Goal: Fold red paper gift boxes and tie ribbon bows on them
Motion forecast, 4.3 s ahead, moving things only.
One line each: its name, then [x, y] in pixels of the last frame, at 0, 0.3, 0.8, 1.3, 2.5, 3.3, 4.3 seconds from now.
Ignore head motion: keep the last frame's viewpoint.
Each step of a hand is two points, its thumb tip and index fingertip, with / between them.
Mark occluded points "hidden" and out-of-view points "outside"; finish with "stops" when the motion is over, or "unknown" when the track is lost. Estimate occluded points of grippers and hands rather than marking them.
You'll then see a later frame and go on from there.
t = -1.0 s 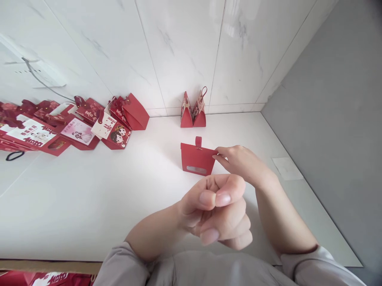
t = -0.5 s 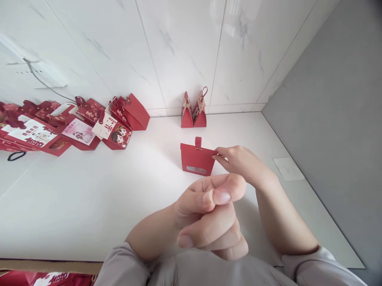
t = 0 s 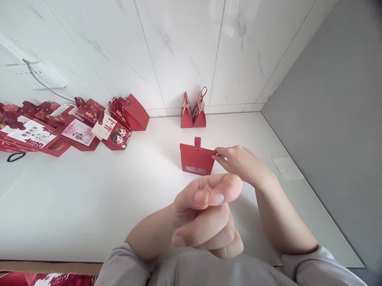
plain red gift box with window: [197, 160] [197, 160] [197, 159] hidden [190, 151] [181, 144] [167, 164]
left hand: [206, 200]/[210, 208] [200, 189]/[208, 204] [189, 192]/[216, 205] [212, 168]/[209, 154] [178, 154]/[186, 148] [171, 151]/[173, 150] [144, 153]/[149, 153]

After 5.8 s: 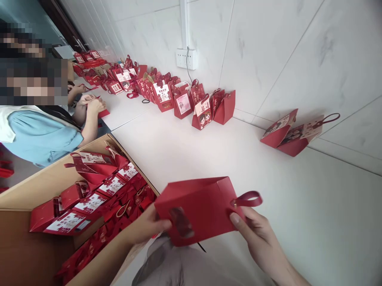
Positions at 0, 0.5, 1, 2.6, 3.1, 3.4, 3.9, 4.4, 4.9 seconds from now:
plain red gift box with window: [197, 211] [96, 169] [126, 161] [127, 164] [129, 170] [129, 170] hidden hidden hidden
red gift box with bride and groom print: [300, 138] [300, 138] [300, 138] [300, 138] [300, 138] [300, 138] [300, 138] [300, 138] [298, 130]
left hand: [170, 221]/[178, 206] [91, 171]/[76, 172] [127, 171]/[116, 162] [138, 173]/[134, 166] [133, 180]/[130, 176] unknown
right hand: [231, 214]/[223, 220] [239, 210]/[231, 214] [239, 209]/[232, 211] [239, 210]/[231, 212] [240, 210]/[231, 214] [239, 209]/[230, 212] [240, 207]/[231, 210] [270, 173]/[271, 167] [311, 124]/[318, 125]

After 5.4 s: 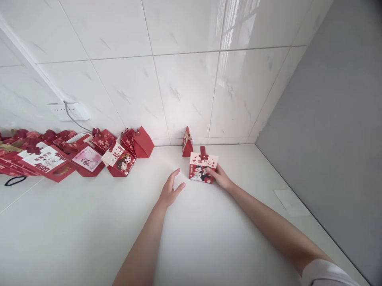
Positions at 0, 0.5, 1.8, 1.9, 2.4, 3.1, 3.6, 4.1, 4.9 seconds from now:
red gift box with bride and groom print: [202, 168] [193, 172] [188, 173] [189, 172] [192, 172] [193, 173] [192, 173] [191, 173] [188, 178]
left hand: [184, 183]/[180, 170] [180, 175]/[180, 171] [175, 171]/[183, 173] [175, 171]/[184, 173] [181, 174]/[186, 175] [185, 187]/[187, 172] [184, 179]/[187, 173] [182, 177]/[185, 173] [182, 174]/[184, 170]
right hand: [208, 167]/[207, 162] [204, 173]/[205, 172] [193, 193]/[192, 174] [193, 190]/[193, 175] [201, 179]/[200, 172] [203, 176]/[198, 176] [202, 177]/[199, 177] [199, 183]/[194, 180] [203, 177]/[204, 170]

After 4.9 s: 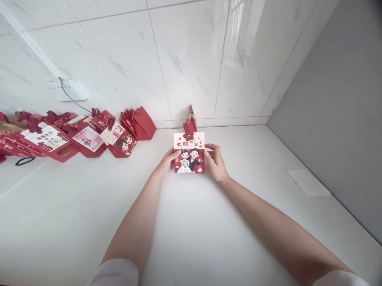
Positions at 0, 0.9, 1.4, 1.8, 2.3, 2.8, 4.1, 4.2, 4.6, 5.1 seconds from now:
red gift box with bride and groom print: [189, 154] [192, 156] [198, 153] [198, 155] [190, 148] [189, 150] [194, 152] [194, 152] [195, 152] [190, 164]
left hand: [182, 150]/[185, 147] [190, 156]/[197, 148] [191, 159]/[195, 147] [191, 159]/[193, 145] [189, 155]/[182, 142] [185, 155]/[182, 143] [179, 150]/[189, 148] stops
right hand: [206, 153]/[207, 147] [200, 161]/[199, 146] [205, 154]/[199, 146] [206, 154]/[199, 148] [202, 157]/[204, 164] [201, 163]/[201, 168] [208, 151]/[203, 151] [208, 151]/[203, 151] [208, 152]/[203, 151] [203, 156]/[205, 147]

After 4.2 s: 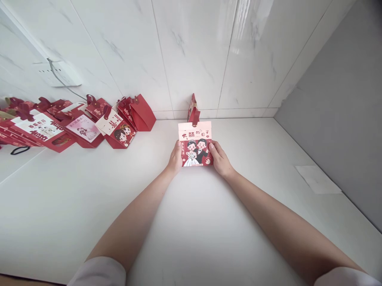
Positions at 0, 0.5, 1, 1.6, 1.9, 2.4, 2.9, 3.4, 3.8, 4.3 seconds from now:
red gift box with bride and groom print: [196, 145] [196, 144] [191, 157] [199, 153] [200, 153] [200, 154] [209, 143] [195, 148] stops
right hand: [211, 143]/[205, 144] [211, 144]/[205, 144] [205, 149]/[207, 139] [206, 157]/[201, 152] [205, 157]/[201, 152] [203, 155]/[201, 147] [222, 144]/[229, 131] [200, 155]/[199, 137] [200, 155]/[199, 140] unknown

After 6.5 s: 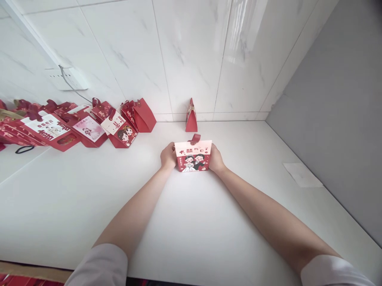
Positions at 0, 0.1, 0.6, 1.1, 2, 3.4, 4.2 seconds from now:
left hand: [180, 145]/[181, 150] [178, 144]/[179, 147] [191, 146]/[192, 138] [193, 145]/[191, 149] [195, 150]/[185, 152] [190, 148]/[193, 127] [182, 145]/[183, 138]

